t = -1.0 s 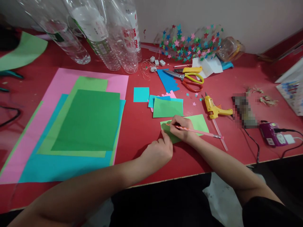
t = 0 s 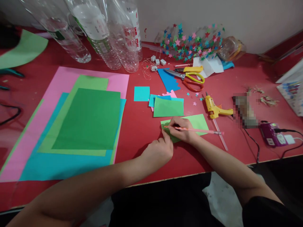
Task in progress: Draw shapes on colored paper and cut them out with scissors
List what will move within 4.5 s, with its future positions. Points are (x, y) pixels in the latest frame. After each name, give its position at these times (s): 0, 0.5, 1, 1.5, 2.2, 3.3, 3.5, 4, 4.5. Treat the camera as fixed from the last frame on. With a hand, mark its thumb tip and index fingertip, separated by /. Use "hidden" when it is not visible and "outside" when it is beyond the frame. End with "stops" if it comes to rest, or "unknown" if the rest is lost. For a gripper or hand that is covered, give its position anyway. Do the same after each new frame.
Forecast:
pink pencil: (194, 130) (201, 133) (196, 132) (197, 131) (199, 132) (197, 135) (196, 136) (200, 134) (203, 133)
right hand: (169, 126)/(172, 129) (175, 132)/(175, 131) (173, 133)/(174, 134) (172, 133)/(174, 135) (172, 129)/(175, 132) (171, 133)/(172, 135) (170, 133)/(171, 135) (173, 130)/(176, 133) (175, 130)/(177, 132)

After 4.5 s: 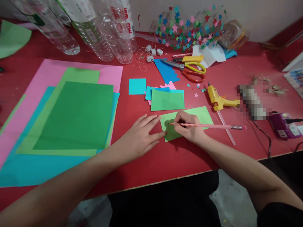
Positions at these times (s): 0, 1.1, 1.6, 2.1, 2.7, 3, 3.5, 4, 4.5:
pink pencil: (207, 126) (204, 124) (209, 127) (206, 131) (206, 132) (206, 131) (210, 133) (212, 133) (206, 137)
left hand: (158, 139)/(166, 133) (159, 139)/(166, 134) (166, 135)/(165, 122) stops
right hand: (176, 125)/(178, 126) (172, 123)/(175, 125) (178, 131)/(178, 131) (174, 133)/(177, 136) (174, 133)/(176, 136) (174, 130)/(176, 132) (176, 133)/(179, 134) (178, 134)/(179, 134) (174, 134)/(175, 136)

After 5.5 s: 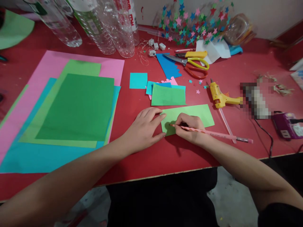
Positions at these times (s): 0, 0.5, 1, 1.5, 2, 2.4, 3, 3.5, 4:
pink pencil: (211, 133) (211, 137) (209, 140) (210, 118) (206, 120) (206, 119) (206, 118) (210, 120) (212, 120)
left hand: (166, 133)/(167, 117) (165, 133)/(166, 116) (164, 132)/(166, 116) (164, 134)/(166, 117) (163, 134)/(168, 122) stops
right hand: (177, 126)/(179, 128) (177, 129)/(178, 132) (175, 133)/(175, 136) (176, 118)/(179, 118) (175, 118)/(178, 119) (176, 118)/(179, 120) (175, 114)/(179, 117) (177, 116)/(181, 118) (178, 118)/(182, 119)

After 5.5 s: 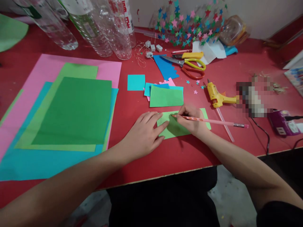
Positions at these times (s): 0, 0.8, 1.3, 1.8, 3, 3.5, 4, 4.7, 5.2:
pink pencil: (209, 121) (206, 126) (213, 116) (209, 124) (205, 123) (206, 123) (210, 123) (203, 129) (207, 129)
left hand: (163, 135)/(168, 123) (163, 135)/(168, 122) (161, 134)/(166, 123) (162, 134)/(164, 118) stops
right hand: (177, 116)/(181, 118) (173, 121)/(177, 124) (176, 113)/(178, 118) (176, 125)/(178, 126) (173, 122)/(178, 124) (174, 122)/(179, 123) (178, 125)/(181, 126) (171, 125)/(175, 128) (174, 124)/(179, 126)

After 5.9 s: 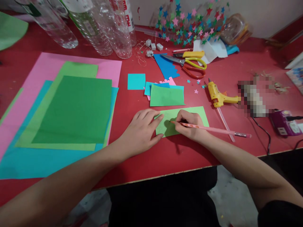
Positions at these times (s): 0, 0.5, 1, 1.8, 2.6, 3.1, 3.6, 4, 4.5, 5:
pink pencil: (210, 129) (208, 132) (212, 118) (205, 127) (207, 129) (210, 128) (205, 129) (203, 131) (209, 130) (209, 132)
right hand: (176, 124)/(181, 126) (175, 128)/(178, 130) (176, 120)/(179, 122) (172, 130)/(175, 132) (174, 127)/(177, 128) (176, 130)/(178, 130) (172, 129)/(175, 131) (170, 129)/(172, 131) (175, 127)/(178, 129) (175, 128)/(178, 130)

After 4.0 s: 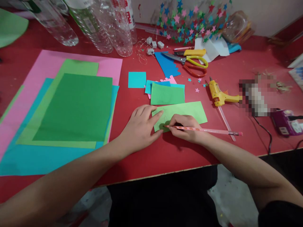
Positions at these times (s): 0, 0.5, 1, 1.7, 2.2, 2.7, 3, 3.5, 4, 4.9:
pink pencil: (204, 130) (210, 129) (210, 130) (208, 135) (212, 108) (199, 125) (206, 124) (205, 120) (179, 105) (174, 108)
light green paper strip: (180, 117) (180, 117) (180, 117) (180, 117) (178, 121) (178, 122) (178, 123) (176, 122) (175, 121) (171, 110)
left hand: (162, 129)/(164, 113) (162, 129)/(163, 113) (162, 129)/(163, 113) (160, 129)/(162, 113) (161, 132)/(162, 114) (162, 131)/(163, 114) (161, 130)/(162, 113) (152, 120)/(161, 113) (150, 117)/(159, 110) (149, 99)/(151, 98)
right hand: (171, 128)/(173, 129) (176, 126)/(178, 128) (176, 126)/(178, 129) (174, 130)/(175, 134) (183, 103)/(184, 109) (178, 109)/(173, 110) (180, 108)/(173, 109) (184, 106)/(179, 105) (169, 100)/(166, 85) (171, 93)/(165, 91)

